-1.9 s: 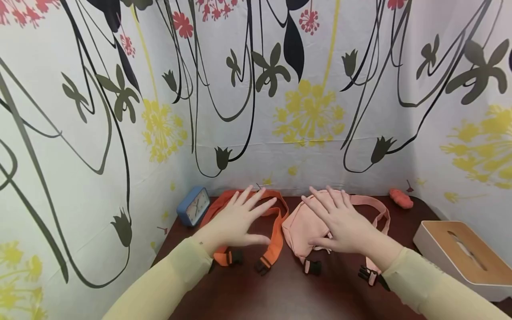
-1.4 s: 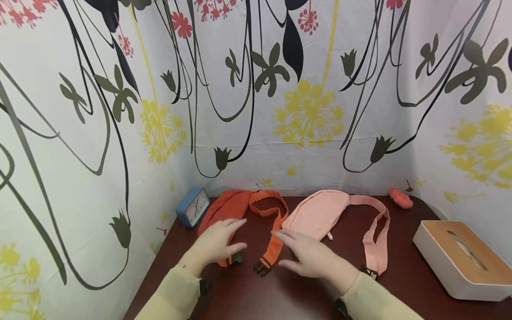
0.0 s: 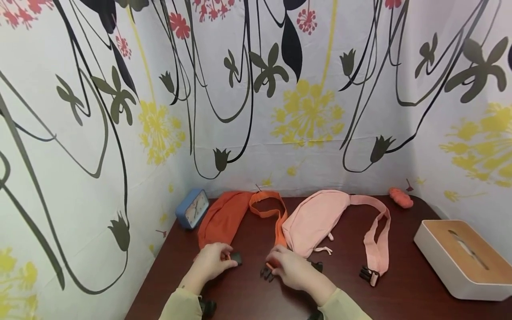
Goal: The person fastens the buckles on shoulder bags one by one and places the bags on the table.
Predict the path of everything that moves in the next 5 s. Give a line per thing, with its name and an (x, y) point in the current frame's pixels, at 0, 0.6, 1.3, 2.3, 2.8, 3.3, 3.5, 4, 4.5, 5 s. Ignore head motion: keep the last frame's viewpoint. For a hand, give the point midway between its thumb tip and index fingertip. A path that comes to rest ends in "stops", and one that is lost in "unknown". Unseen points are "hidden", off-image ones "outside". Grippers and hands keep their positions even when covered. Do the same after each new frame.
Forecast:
right hand: (273, 266) (273, 266) (269, 267) (259, 255) (253, 254) (252, 255) (251, 255) stops

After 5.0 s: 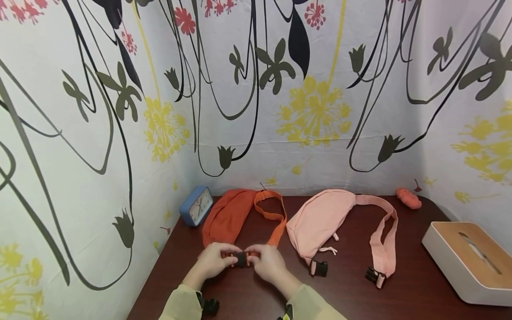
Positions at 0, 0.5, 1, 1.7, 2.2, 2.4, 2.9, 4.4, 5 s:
left hand: (244, 256) (244, 256) (245, 256) (244, 256) (244, 256) (244, 256) (248, 253) (309, 251) (324, 260)
right hand: (251, 256) (251, 255) (250, 255) (249, 256) (249, 256) (249, 255) (251, 252) (361, 240) (379, 268)

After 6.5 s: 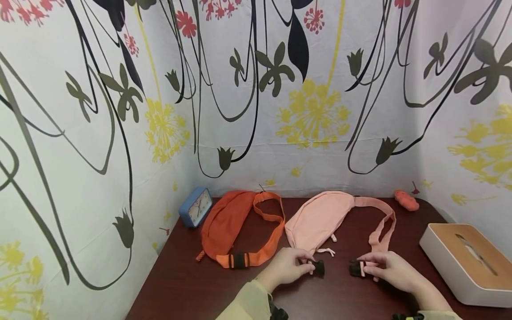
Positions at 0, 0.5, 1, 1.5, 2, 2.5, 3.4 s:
right hand: (365, 264) (357, 260) (345, 257) (338, 257) (337, 258) (335, 260) (329, 262)

